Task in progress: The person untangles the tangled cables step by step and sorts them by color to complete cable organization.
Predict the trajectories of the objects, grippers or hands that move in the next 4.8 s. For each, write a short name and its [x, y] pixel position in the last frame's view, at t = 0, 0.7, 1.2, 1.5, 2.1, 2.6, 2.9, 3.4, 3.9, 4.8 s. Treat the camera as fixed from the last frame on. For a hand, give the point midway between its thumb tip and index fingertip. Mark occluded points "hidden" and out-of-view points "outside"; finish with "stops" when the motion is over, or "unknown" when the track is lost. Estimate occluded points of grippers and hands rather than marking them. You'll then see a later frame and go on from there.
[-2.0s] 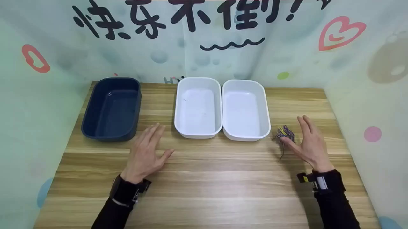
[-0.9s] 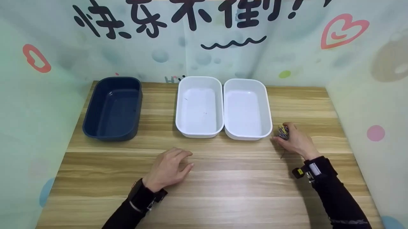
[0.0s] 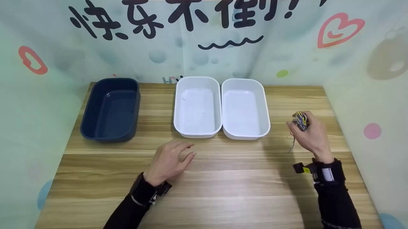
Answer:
tangled bundle of colored cables: [301, 122] [266, 115] [242, 116] [234, 119] [234, 120] [239, 117] [243, 116] [247, 114] [249, 113] [259, 109]
yellow cable: hidden hidden hidden hidden hidden [225, 132] [226, 134] [230, 138] stops
left hand: [193, 145] [212, 126] [223, 129] [226, 132] [224, 132] [220, 131] [222, 135] [228, 143] [229, 146] [223, 144]
right hand: [290, 116] [254, 106] [233, 107] [226, 109] [225, 109] [233, 105] [236, 103] [242, 100] [244, 98] [255, 94]

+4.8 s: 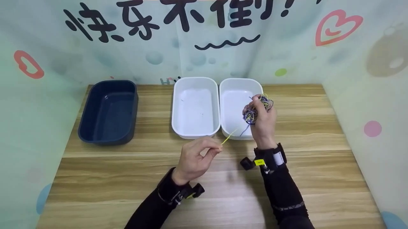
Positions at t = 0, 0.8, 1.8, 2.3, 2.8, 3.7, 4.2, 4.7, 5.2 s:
tangled bundle of colored cables: [257, 109] [260, 109] [264, 108] [264, 108] [266, 107] [268, 107] [267, 106] [266, 108] [241, 121]
yellow cable: [228, 137] [230, 140] [227, 138] [219, 135] [217, 133] [219, 135] [215, 133] [207, 122] [184, 122]
left hand: [220, 145] [220, 150] [210, 151] [201, 146] [196, 142] [196, 147] [186, 147] [162, 128] [131, 105]
right hand: [253, 93] [258, 91] [262, 93] [263, 92] [265, 90] [269, 90] [266, 89] [263, 91] [231, 112]

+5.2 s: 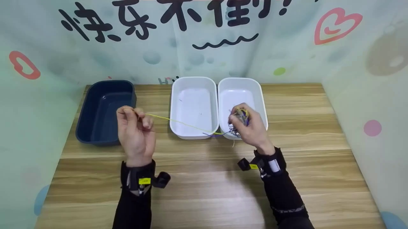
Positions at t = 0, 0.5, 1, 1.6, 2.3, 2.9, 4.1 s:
tangled bundle of colored cables: [239, 121] [223, 134] [222, 139] [225, 142] [224, 151] [236, 135] [240, 123]
yellow cable: [182, 123] [172, 126] [173, 130] [173, 130] [175, 133] [174, 125] [212, 116]
left hand: [127, 106] [124, 103] [121, 104] [119, 104] [122, 103] [116, 102] [205, 113]
right hand: [229, 112] [211, 136] [211, 141] [216, 143] [217, 151] [225, 135] [232, 111]

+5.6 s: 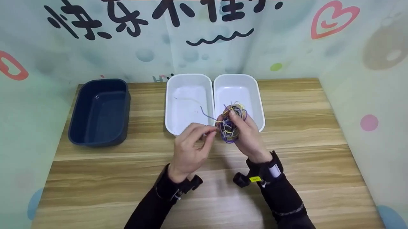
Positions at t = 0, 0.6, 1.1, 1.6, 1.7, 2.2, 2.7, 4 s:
tangled bundle of colored cables: [230, 123] [226, 127] [224, 131] [228, 128] [228, 128] [225, 130] [225, 130] [224, 124]
yellow cable: [206, 113] [207, 127] [203, 124] [212, 130] [213, 131] [212, 135] [214, 128] [207, 114]
right hand: [226, 107] [218, 116] [216, 123] [219, 117] [220, 117] [216, 122] [217, 117] [220, 111]

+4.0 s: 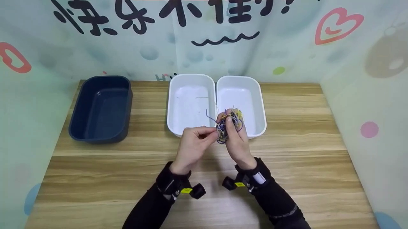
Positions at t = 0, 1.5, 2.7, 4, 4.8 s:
tangled bundle of colored cables: [228, 125] [228, 127] [256, 118] [275, 113] [273, 115]
yellow cable: [211, 114] [193, 114] [218, 117] [222, 112] [192, 97]
left hand: [218, 127] [219, 135] [195, 112] [182, 111] [144, 103]
right hand: [224, 111] [227, 111] [257, 100] [273, 95] [267, 99]

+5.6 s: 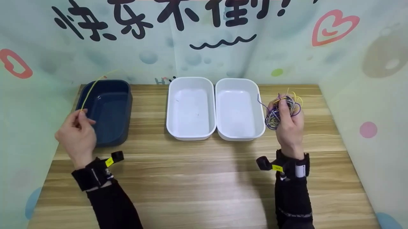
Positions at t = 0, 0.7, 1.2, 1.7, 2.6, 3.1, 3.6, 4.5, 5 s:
tangled bundle of colored cables: [282, 110] [280, 110] [274, 110] [272, 111] [271, 114] [262, 120] [244, 127] [245, 123] [251, 119]
yellow cable: [95, 83] [83, 91] [117, 99] [124, 103] [124, 96] [128, 99] stops
left hand: [83, 105] [67, 115] [99, 110] [110, 115] [119, 110] [164, 103] [220, 127] [221, 133] [227, 142]
right hand: [277, 95] [275, 95] [269, 95] [267, 96] [266, 99] [255, 106] [237, 115] [239, 109] [247, 102]

